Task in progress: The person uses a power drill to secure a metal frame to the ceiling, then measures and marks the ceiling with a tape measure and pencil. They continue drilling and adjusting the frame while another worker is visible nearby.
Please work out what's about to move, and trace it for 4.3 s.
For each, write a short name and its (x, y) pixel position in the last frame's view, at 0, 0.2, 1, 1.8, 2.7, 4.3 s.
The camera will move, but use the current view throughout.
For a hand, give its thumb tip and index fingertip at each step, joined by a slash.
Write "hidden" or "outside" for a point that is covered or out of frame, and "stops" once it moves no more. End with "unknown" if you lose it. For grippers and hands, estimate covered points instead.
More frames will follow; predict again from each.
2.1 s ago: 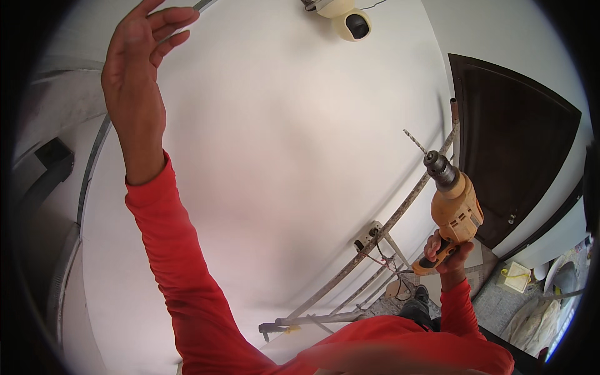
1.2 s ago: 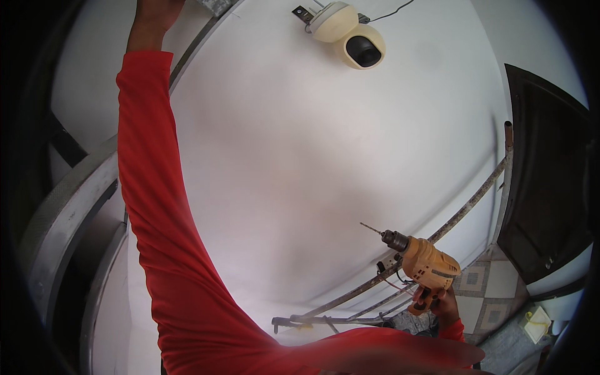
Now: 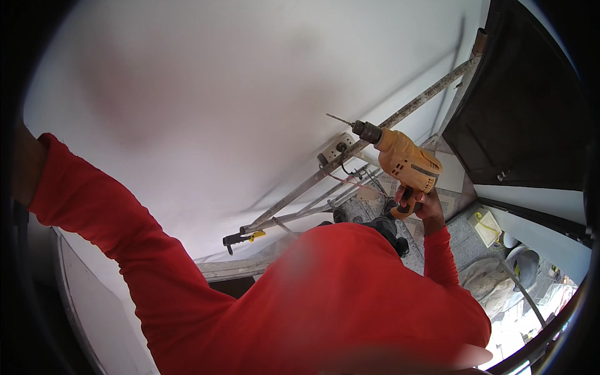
orange power drill: (405, 161) (408, 172) (396, 220) (395, 219) (392, 208) (355, 198)
right hand: (422, 198)/(402, 179) (426, 204)/(416, 183) (425, 231)/(413, 208) (413, 216)/(410, 212) (412, 210)/(395, 192) (412, 214)/(408, 202)

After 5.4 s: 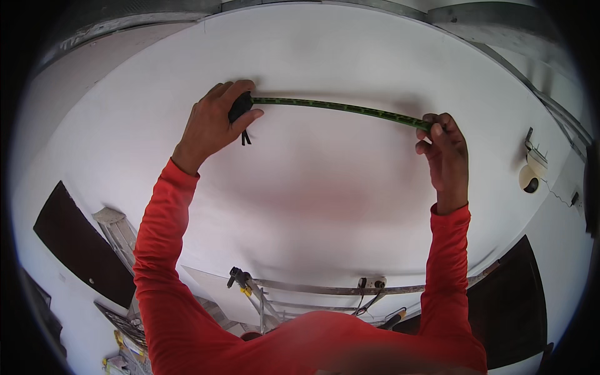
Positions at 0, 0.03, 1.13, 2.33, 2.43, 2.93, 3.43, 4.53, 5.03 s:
black tape measure with green blade: (240, 106) (221, 97) hidden hidden hidden hidden hidden hidden hidden
left hand: (268, 122)/(265, 89) (240, 103)/(238, 78) (178, 31)/(165, 38) (167, 36)/(156, 41) (167, 36)/(156, 41) (164, 38)/(152, 44) stops
right hand: (423, 136)/(422, 136) (454, 124)/(448, 122) (524, 89)/(519, 85) (543, 107)/(539, 101) (542, 106)/(539, 101) (539, 103)/(536, 98) (539, 101)/(535, 97) (539, 96)/(533, 93) (538, 96)/(532, 93)

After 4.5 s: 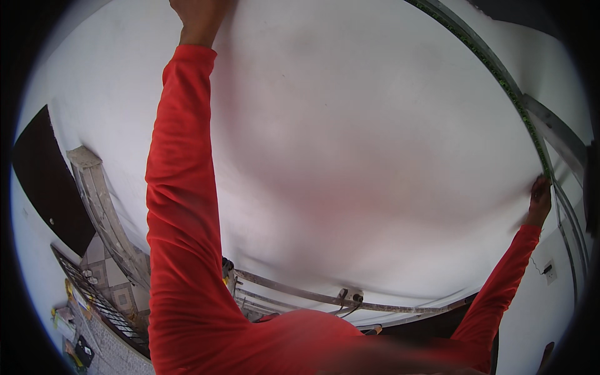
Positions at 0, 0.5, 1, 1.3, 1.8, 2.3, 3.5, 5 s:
black tape measure with green blade: hidden hidden hidden hidden outside outside outside (135, 100)
left hand: outside outside outside outside outside outside outside (146, 105)/(140, 103)
right hand: (550, 180)/(546, 176) (549, 179)/(545, 175) (548, 179)/(544, 174) (547, 178)/(544, 174) (545, 177)/(542, 175) (544, 177)/(543, 174) (545, 178)/(545, 175) (529, 344)/(534, 341)

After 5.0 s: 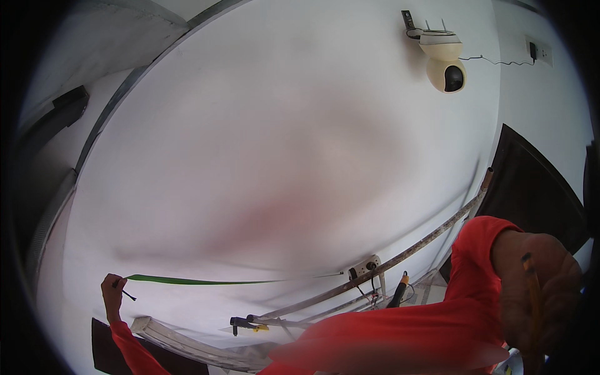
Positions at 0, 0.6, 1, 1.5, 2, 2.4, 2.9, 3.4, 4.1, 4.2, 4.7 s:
black tape measure with green blade: (116, 283) (111, 274) (108, 279) (109, 280) (110, 279) (110, 279) (108, 273) (89, 198) (90, 134) (87, 149) (88, 205)
yellow pencil: (534, 300) (412, 19) (403, 6) (408, 8) (407, 9) (409, 9) (353, 54) (282, 282) (355, 233) (367, 223) (426, 172)
left hand: (123, 280)/(120, 282) (118, 273)/(113, 272) (118, 279)/(111, 277) (118, 280)/(112, 279) (119, 280)/(111, 278) (118, 280)/(112, 277) (118, 277)/(110, 273) (100, 203)/(92, 193) (75, 152)/(89, 131) (75, 167)/(88, 149) (91, 212)/(94, 206)
right hand: (542, 322)/(547, 323) outside outside outside outside outside (337, 37)/(337, 31) (276, 296)/(276, 288) (278, 264)/(275, 267) (278, 273)/(274, 276) (420, 147)/(439, 124)

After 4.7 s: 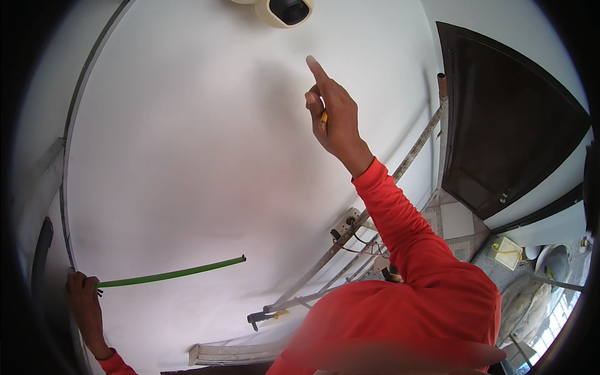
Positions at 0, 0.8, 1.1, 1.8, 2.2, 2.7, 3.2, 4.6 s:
black tape measure with green blade: (88, 286) (112, 283) (114, 282) (117, 283) (137, 287) (276, 301) (308, 287) (216, 202)
yellow pencil: (323, 119) (326, 31) (310, 26) (324, 26) (365, 68) (365, 231) (366, 242) (473, 16)
left hand: (92, 289)/(91, 284) (116, 286)/(115, 282) (118, 284)/(117, 280) (121, 283)/(120, 279) (141, 288)/(141, 283) (283, 293)/(289, 294) (315, 289)/(316, 272) (235, 205)/(216, 186)
right hand: (306, 95)/(309, 61) (292, 27)/outside (265, 25)/outside (274, 29)/outside (328, 60)/(340, 41) (344, 244)/(329, 233) (344, 239)/(340, 247) (457, 11)/(458, 16)

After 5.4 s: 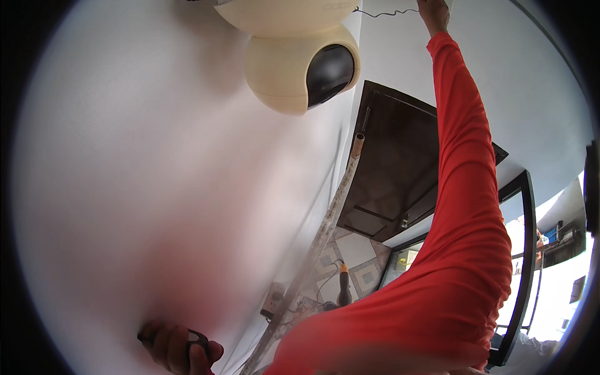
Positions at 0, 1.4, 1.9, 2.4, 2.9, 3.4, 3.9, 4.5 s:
black tape measure with green blade: (187, 343) (303, 281) (348, 97) outside outside outside (447, 107) (381, 298)
yellow pencil: hidden hidden (342, 127) (416, 19) (413, 22) (415, 21) (464, 128) (395, 289)
cream dome security camera: (302, 68) (302, 68) (302, 68) (297, 50) (301, 50) (299, 54) (298, 78) (298, 78)
left hand: (210, 349)/(189, 342) (294, 269)/(276, 226) (193, 12)/outside outside outside outside outside (348, 337)/(346, 327)
right hand: outside (300, 303)/(289, 243) (395, 93)/(347, 73) outside outside (331, 0)/outside (436, 122)/(429, 76) (392, 287)/(378, 284)

